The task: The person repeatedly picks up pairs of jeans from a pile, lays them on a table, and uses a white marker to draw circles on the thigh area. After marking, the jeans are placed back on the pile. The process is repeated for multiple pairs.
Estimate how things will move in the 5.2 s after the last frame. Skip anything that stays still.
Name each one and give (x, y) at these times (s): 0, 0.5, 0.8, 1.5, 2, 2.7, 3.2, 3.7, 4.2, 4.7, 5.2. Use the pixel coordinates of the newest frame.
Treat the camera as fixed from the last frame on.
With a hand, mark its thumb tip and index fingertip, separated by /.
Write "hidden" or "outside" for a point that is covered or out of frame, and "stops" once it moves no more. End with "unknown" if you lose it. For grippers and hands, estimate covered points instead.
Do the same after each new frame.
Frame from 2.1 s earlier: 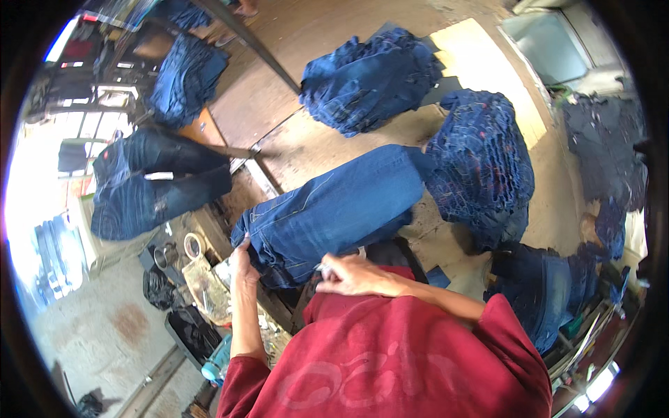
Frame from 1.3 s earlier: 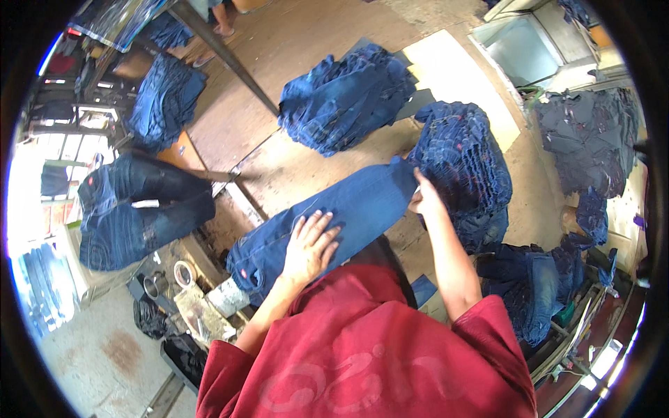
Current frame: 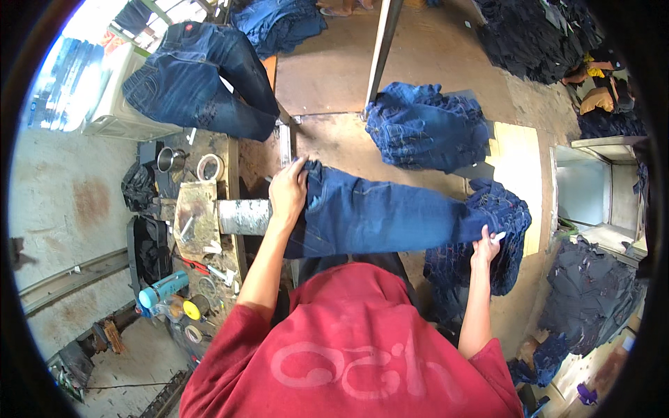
blue jeans: (376, 216) (416, 220) (396, 216) (380, 211) (380, 213) (416, 216) (377, 223) (369, 218) (373, 217) stops
white marker: (499, 237) (545, 252) (506, 245) (309, 241) (309, 240) (540, 244) (419, 227) (405, 205) (409, 209) (409, 228) (410, 223)
left hand: (302, 172)/(299, 158) (420, 242)/(430, 222) (436, 257)/(448, 234) (414, 273)/(425, 253) (411, 274)/(420, 253) (353, 224)/(349, 186) (410, 203)/(402, 196) (410, 193)/(393, 186) stops
right hand: (488, 225)/(492, 235) (534, 230)/(536, 249) (480, 217)/(492, 244) (317, 236)/(319, 232) (317, 234)/(320, 233) (527, 233)/(533, 235) (417, 233)/(423, 223) (404, 213)/(405, 204) (408, 218)/(410, 210) (408, 230)/(410, 222) (409, 223)/(410, 221)

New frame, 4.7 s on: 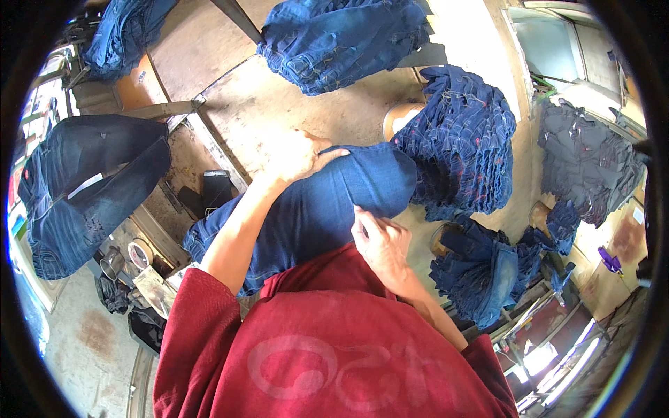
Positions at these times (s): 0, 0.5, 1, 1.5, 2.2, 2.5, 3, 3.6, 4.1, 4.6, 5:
blue jeans: (314, 207) (314, 206) (314, 208) (315, 208) (313, 209) (311, 213) (304, 215) (296, 216) (291, 210) (293, 209) (295, 204)
white marker: (358, 213) (356, 205) (357, 202) (357, 191) (370, 191) (425, 178) (429, 172) (309, 225) (282, 217) (286, 223) (287, 215)
left hand: (344, 156)/(322, 154) (344, 155)/(321, 154) (344, 154)/(321, 154) (346, 155)/(323, 155) (348, 155)/(329, 151) (244, 200)/(227, 175) (252, 209)/(248, 194) (280, 191)/(270, 176) (278, 199)/(271, 187) (274, 196)/(268, 188) (274, 197)/(265, 189)
right hand: (358, 214)/(356, 207) (355, 205)/(355, 204) (358, 205)/(355, 197) (357, 196)/(358, 197) (366, 194)/(369, 187) (415, 174)/(420, 181) (414, 166)/(425, 183) (308, 233)/(315, 218) (286, 226)/(285, 218) (286, 227)/(285, 222) (286, 222)/(289, 226)

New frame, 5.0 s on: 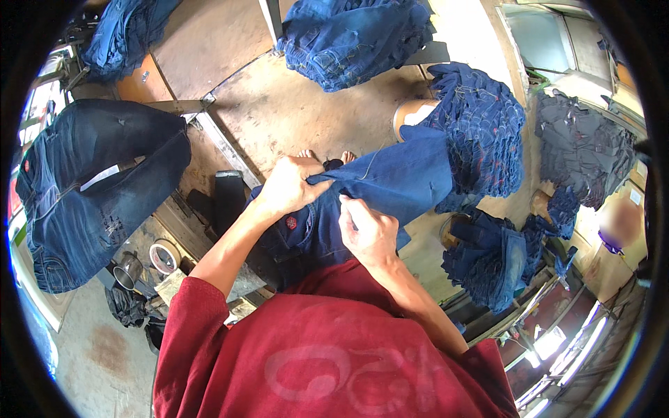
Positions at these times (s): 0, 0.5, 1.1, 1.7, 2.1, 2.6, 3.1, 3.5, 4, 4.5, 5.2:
blue jeans: (348, 190) (347, 192) (349, 191) (348, 194) (348, 194) (348, 194) (348, 193) (349, 193) (349, 204) (351, 198) (360, 207)
white marker: (344, 201) (346, 205) (353, 209) (346, 208) (349, 214) (350, 206) (352, 208) (354, 211) (406, 211) (428, 216) (415, 238)
left hand: (326, 184)/(316, 176) (327, 184)/(312, 179) (327, 183)/(313, 179) (328, 179)/(316, 175) (328, 180)/(316, 175) (328, 177)/(315, 176) (328, 177)/(317, 175) (326, 178)/(317, 174) (291, 230)/(236, 216) (302, 244)/(309, 230) (320, 269)/(322, 239)
right hand: (344, 207)/(347, 211) (345, 208)/(347, 206) (348, 212)/(348, 207) (349, 217)/(348, 214) (352, 218)/(351, 214) (352, 217)/(352, 213) (356, 218)/(355, 215) (355, 217)/(354, 213) (405, 218)/(417, 198) (426, 224)/(437, 201) (412, 244)/(422, 223)

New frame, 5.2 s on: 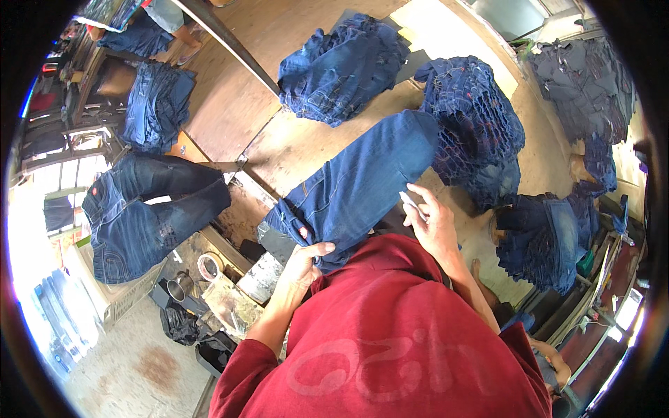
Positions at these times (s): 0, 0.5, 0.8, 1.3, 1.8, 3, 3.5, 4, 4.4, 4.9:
blue jeans: (353, 188) (347, 193) (346, 193) (345, 192) (346, 194) (343, 190) (345, 191) (342, 189) (352, 190) (368, 171)
white marker: (409, 201) (404, 201) (400, 206) (370, 227) (348, 247) (344, 226) (339, 232) (337, 233) (396, 144) (406, 136)
left hand: (331, 247)/(331, 225) (330, 251)/(330, 230) (329, 252)/(333, 237) (327, 253)/(329, 235) (329, 256)/(332, 243) (328, 255)/(324, 235) (329, 259)/(329, 235) (328, 258)/(327, 232) (317, 223)/(308, 205) (371, 207)/(365, 202)
right hand: (408, 206)/(409, 185) (402, 208)/(404, 187) (399, 211)/(400, 190) (372, 226)/(377, 228) (348, 245)/(359, 247) (347, 228)/(354, 227) (351, 231)/(345, 228) (346, 234)/(339, 228) (396, 144)/(397, 149) (406, 132)/(403, 144)

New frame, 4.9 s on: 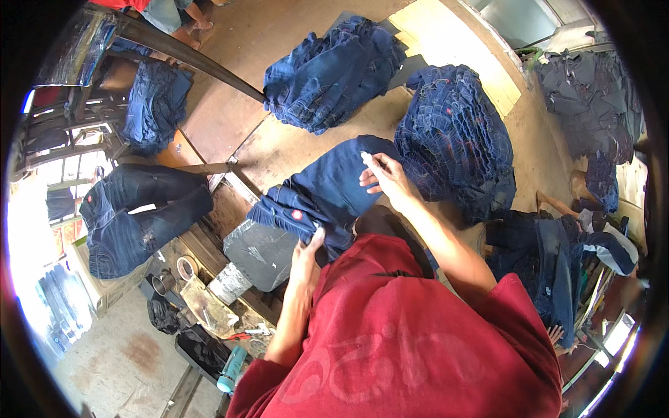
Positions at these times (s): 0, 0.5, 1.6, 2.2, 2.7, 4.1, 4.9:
blue jeans: (324, 193) (328, 189) (333, 187) (333, 186) (331, 186) (345, 152) (320, 210)
white marker: (367, 158) (365, 157) (338, 217) (347, 206) (344, 208) hidden (355, 210)
left hand: (321, 230)/(321, 223) (336, 217)/(336, 207) (330, 234)/(342, 216) (327, 233)/(337, 209) (323, 233)/(330, 208) (314, 147)/(337, 133) (253, 285)/(237, 280)
right hand: (366, 155)/(365, 166) (363, 153)/(362, 163) (344, 228)/(348, 218) (351, 224)/(355, 212) (346, 228)/(346, 217) (377, 188)/(389, 170) (351, 216)/(358, 215)

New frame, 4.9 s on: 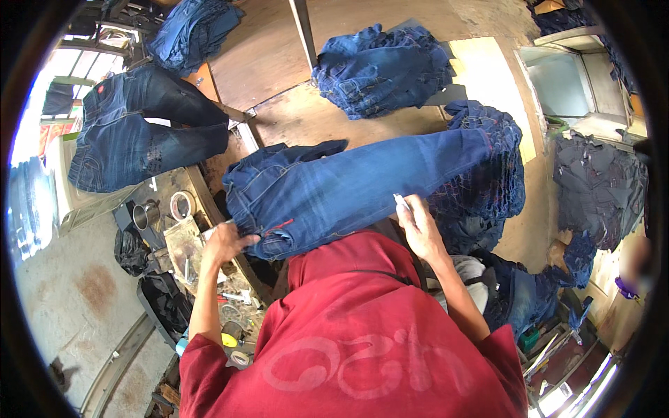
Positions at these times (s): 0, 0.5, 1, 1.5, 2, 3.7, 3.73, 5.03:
blue jeans: (350, 191) (336, 190) stops
white marker: (401, 202) (340, 200) (329, 179) (335, 187) (343, 204) (344, 195) (344, 194) (403, 202)
left hand: (254, 246)/(235, 236) (359, 153)/(332, 165) (359, 141)/(332, 145) (353, 133)/(336, 143) (353, 132)/(336, 145) (351, 133)/(337, 145) (351, 133)/(337, 146) (290, 238)/(288, 220)
right hand: (397, 206)/(401, 208) (342, 207)/(341, 199) (332, 187)/(331, 182) (340, 196)/(338, 190) (346, 211)/(345, 205) (346, 200)/(348, 204) (346, 200)/(348, 204) (399, 210)/(407, 196)

